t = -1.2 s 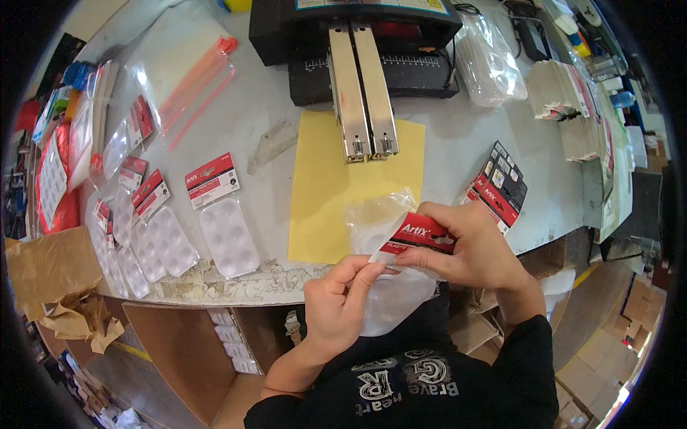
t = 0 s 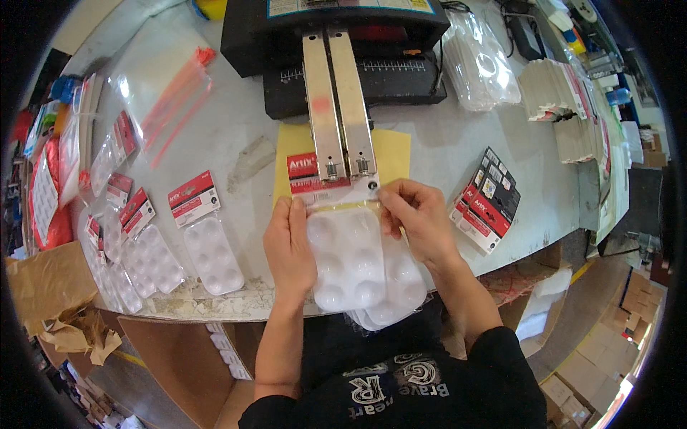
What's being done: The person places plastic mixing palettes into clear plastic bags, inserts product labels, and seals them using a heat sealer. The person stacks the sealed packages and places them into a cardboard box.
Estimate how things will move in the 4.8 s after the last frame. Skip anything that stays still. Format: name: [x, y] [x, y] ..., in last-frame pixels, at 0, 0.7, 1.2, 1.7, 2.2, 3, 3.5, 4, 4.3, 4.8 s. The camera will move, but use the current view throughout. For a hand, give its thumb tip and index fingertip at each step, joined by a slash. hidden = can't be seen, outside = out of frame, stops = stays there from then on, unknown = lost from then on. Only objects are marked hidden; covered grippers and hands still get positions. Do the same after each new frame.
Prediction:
white palette in clear bag: [346, 257] [212, 266] [212, 266] [212, 266] [212, 266] [212, 266] [212, 266] hidden hidden hidden
red Artix header card: [331, 177] [194, 203] stops
white palette in clear bag: [399, 281] [399, 281] [379, 290] [376, 326] [386, 324] [355, 315] [343, 244] [196, 266] [200, 274] [200, 274]
red Artix header card: [486, 201] [486, 201] [485, 207] [391, 279] [391, 277] [350, 246] [321, 165] [173, 222] stops
white palette in clear bag: hidden hidden hidden [353, 252] [353, 252] [353, 252] [353, 252] [353, 252] [376, 286] [356, 314]
red Artix header card: hidden hidden hidden [489, 208] [489, 208] [489, 208] [489, 208] [489, 208] [486, 209] [464, 220]
left hand: [296, 197]/[304, 214] [199, 237]/[192, 242] [335, 254]/[330, 257] [364, 282]/[364, 273] [366, 284]/[363, 284] [302, 271]/[319, 274] [293, 183]/[305, 200] [198, 244]/[187, 242] [336, 241]/[326, 242] [319, 262]/[329, 260]
right hand: [381, 191]/[377, 202] [463, 221]/[498, 165] [462, 221]/[485, 185] [369, 273]/[386, 243] [375, 256]/[397, 232] [405, 270]/[401, 274] [377, 182]/[372, 190] [468, 227]/[505, 177] [462, 233]/[498, 181] [434, 223]/[488, 177]

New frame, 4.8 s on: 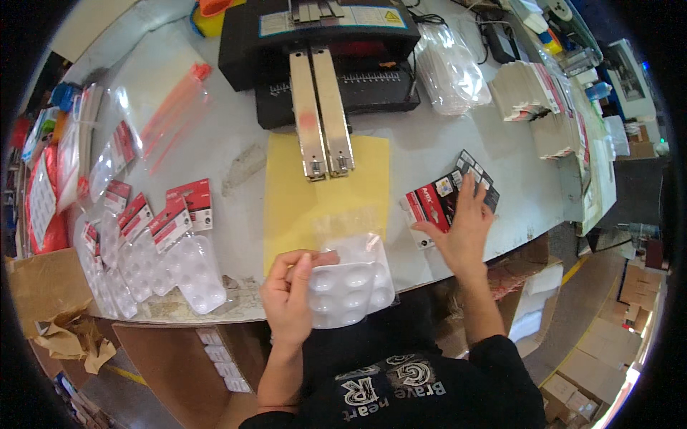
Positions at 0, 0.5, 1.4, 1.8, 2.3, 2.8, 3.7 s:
white palette in clear bag: [340, 292] [339, 298] [360, 305] [359, 311] [354, 312] [365, 322] [338, 299]
red Artix header card: [436, 206] [472, 214] [474, 206] [486, 230] [397, 259] [372, 266] [333, 237]
red and black Artix header card: hidden hidden hidden [475, 221] [366, 188] stops
left hand: [307, 256]/[316, 254] [302, 262]/[310, 263] [319, 275]/[329, 273] [327, 279]/[338, 271] [342, 283]/[353, 276] [352, 288]/[358, 283] [290, 264]/[303, 263]
right hand: [416, 221]/[464, 174] [455, 221]/[473, 193] [457, 240]/[486, 180] [466, 237]/[493, 206] [420, 260]/[428, 203] [373, 271]/[394, 250] [385, 260]/[379, 263]

